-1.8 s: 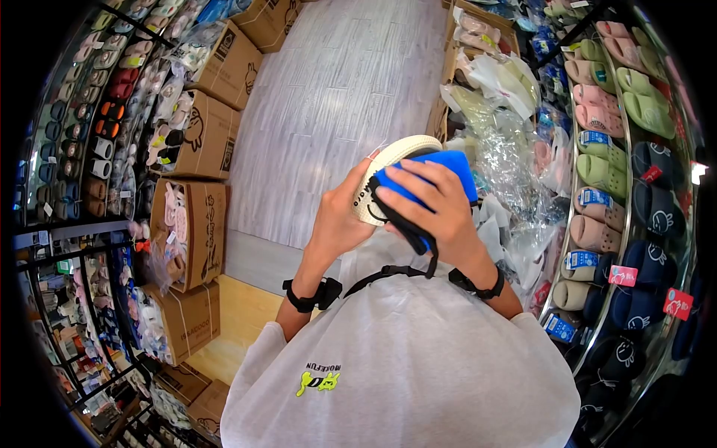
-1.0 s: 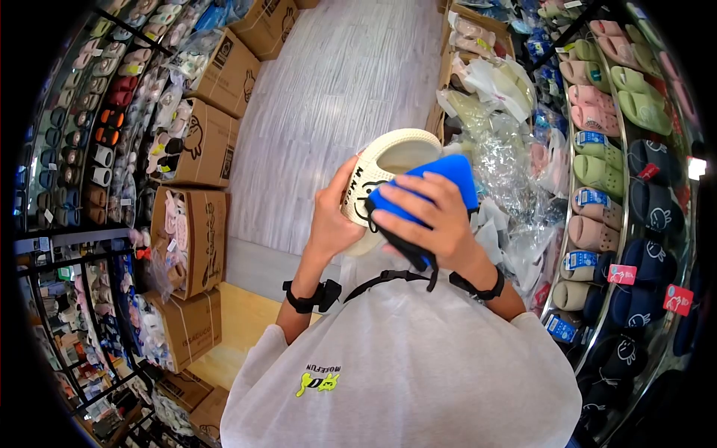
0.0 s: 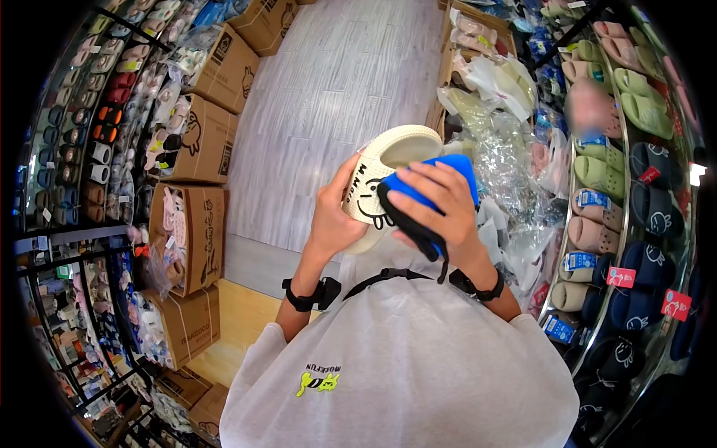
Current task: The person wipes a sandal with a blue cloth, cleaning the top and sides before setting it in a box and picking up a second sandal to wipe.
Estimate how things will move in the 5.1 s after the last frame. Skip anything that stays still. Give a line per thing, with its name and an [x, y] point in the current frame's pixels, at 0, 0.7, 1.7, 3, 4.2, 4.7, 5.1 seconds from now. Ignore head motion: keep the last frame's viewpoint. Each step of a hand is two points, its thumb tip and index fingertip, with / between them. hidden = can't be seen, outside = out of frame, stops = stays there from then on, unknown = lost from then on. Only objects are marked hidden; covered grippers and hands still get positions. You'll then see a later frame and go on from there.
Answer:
right hand: [393, 230]/[389, 199] [396, 232]/[395, 200] [399, 233]/[394, 202] [402, 224]/[400, 191] [394, 238]/[392, 209] [402, 225]/[404, 191] [406, 224]/[411, 191]

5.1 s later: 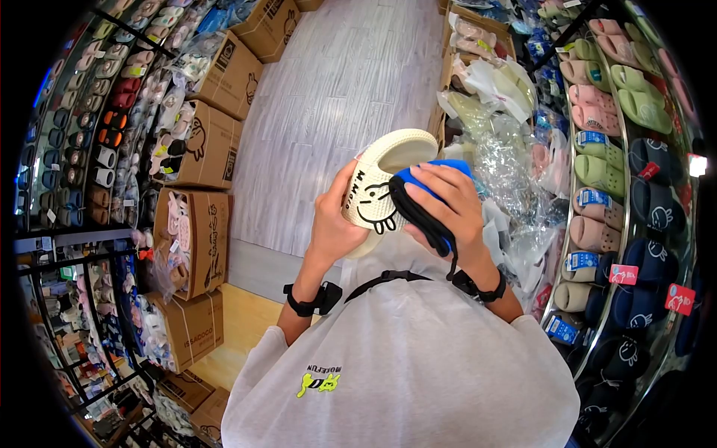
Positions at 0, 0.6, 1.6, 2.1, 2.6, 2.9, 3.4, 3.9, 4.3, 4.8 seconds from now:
right hand: [402, 221]/[405, 187] [396, 236]/[391, 206] [393, 232]/[392, 198] [396, 220]/[396, 186] [397, 221]/[397, 185] [396, 219]/[393, 184] [388, 232]/[379, 203] stops

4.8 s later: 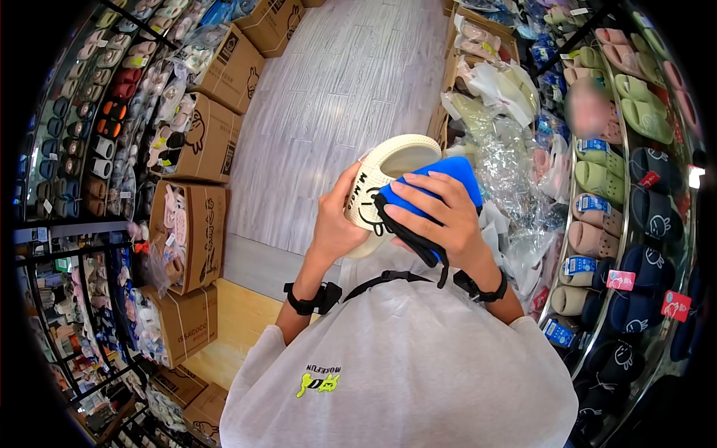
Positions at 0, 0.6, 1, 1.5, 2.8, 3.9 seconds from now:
pair of cream bunny sandals: [380, 190] [380, 191] [377, 190] [377, 189] [381, 190] [413, 161]
blue cloth with black trim: [431, 205] [431, 205] [424, 205] [425, 197] [430, 205] [460, 177]
left hand: [381, 206]/[366, 154] [383, 205]/[366, 154] [380, 204]/[363, 155] [380, 203]/[363, 153] [384, 202]/[369, 154] [404, 173]/[409, 123]
right hand: [398, 231]/[391, 202] [394, 230]/[389, 200] [391, 230]/[385, 199] [394, 220]/[391, 188] [398, 227]/[395, 194] [416, 198]/[424, 162]

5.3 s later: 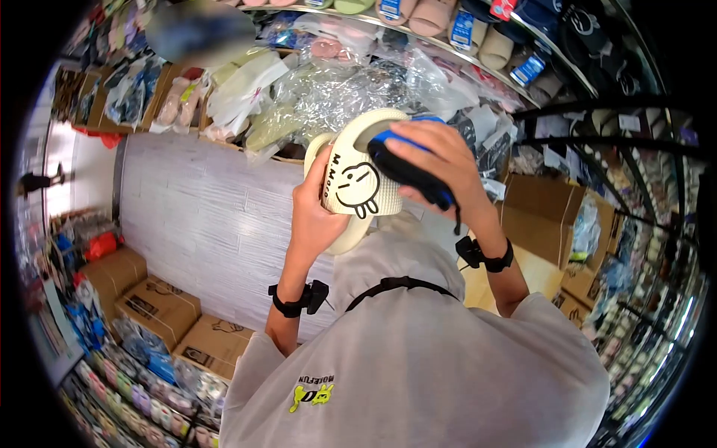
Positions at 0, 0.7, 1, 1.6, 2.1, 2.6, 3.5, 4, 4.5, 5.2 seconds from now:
pair of cream bunny sandals: [357, 179] [448, 182] [500, 183] [556, 191] [568, 192] [557, 183] [560, 193] [553, 199] [551, 200] [541, 193]
blue cloth with black trim: [412, 162] [506, 199] [549, 196] [585, 222] [592, 225] [582, 214] [582, 227] [576, 233] [574, 233] [561, 225]
left hand: [352, 190]/[334, 139] [438, 190]/[439, 137] [482, 192]/[485, 141] [548, 199]/[554, 156] [560, 197]/[578, 165] [549, 188]/[568, 160] [556, 200]/[574, 173] [550, 204]/[570, 179] [548, 204]/[569, 180] [540, 197]/[558, 172]
right hand: [398, 186]/[391, 139] [485, 219]/[504, 184] [536, 217]/[557, 186] [578, 242]/[592, 217] [586, 222]/[608, 210] [579, 212]/[597, 200] [574, 218]/[597, 207] [569, 221]/[592, 212] [567, 223]/[591, 213] [549, 215]/[573, 201]

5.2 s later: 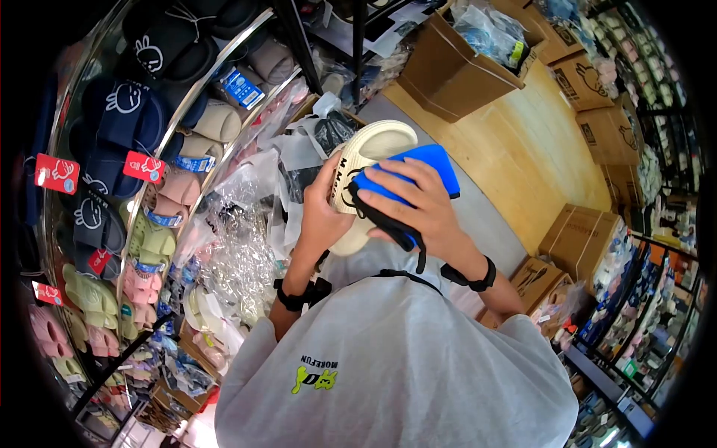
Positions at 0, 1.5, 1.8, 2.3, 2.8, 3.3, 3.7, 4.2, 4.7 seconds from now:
pair of cream bunny sandals: [362, 185] [321, 188] [316, 194] stops
blue cloth with black trim: [406, 190] [372, 174] [393, 165] [382, 177] [370, 171] stops
left hand: [364, 192]/[345, 144] [313, 189]/[305, 162] [305, 196]/[299, 181] [303, 208]/[289, 196] [305, 218]/[285, 209] [322, 263]/[312, 257] [322, 273]/[333, 273] [333, 294]/[346, 292] [335, 318]/[352, 315]
right hand: [372, 227]/[363, 191] [356, 178]/[353, 149] [368, 170]/[367, 152] [371, 191]/[356, 179] [367, 185]/[345, 167] [398, 220]/[399, 208] [420, 242]/[423, 247] [436, 235]/[436, 246] [459, 271]/[454, 272]

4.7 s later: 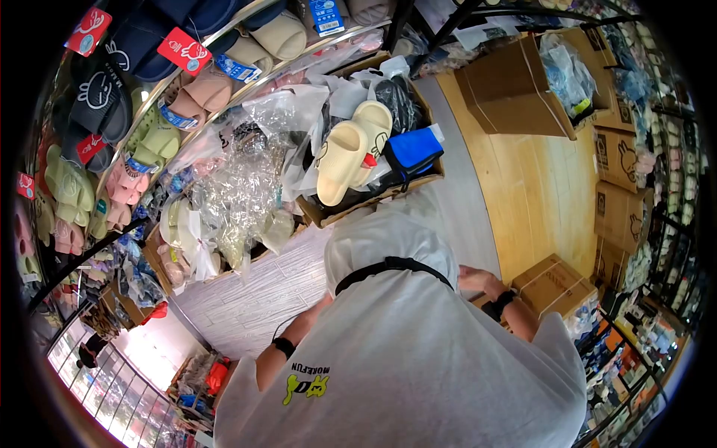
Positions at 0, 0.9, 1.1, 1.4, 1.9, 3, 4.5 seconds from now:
pair of cream bunny sandals: [352, 152] [352, 152] [352, 152] [352, 151] [366, 161] [501, 145] [544, 76]
blue cloth with black trim: [413, 152] [413, 152] [413, 148] [417, 147] [415, 144] [560, 160] [588, 79]
left hand: [321, 279]/[338, 281] [314, 205]/[305, 196] [325, 185]/[309, 167] [332, 174]/[322, 163] [346, 162]/[351, 147] [496, 150]/[498, 130] [541, 78]/[538, 59]
right hand: [451, 276]/[444, 275] [414, 179]/[407, 149] [406, 172]/[394, 139] [403, 154]/[405, 133] [387, 171]/[390, 138] [560, 187]/[562, 165] [591, 93]/[592, 64]

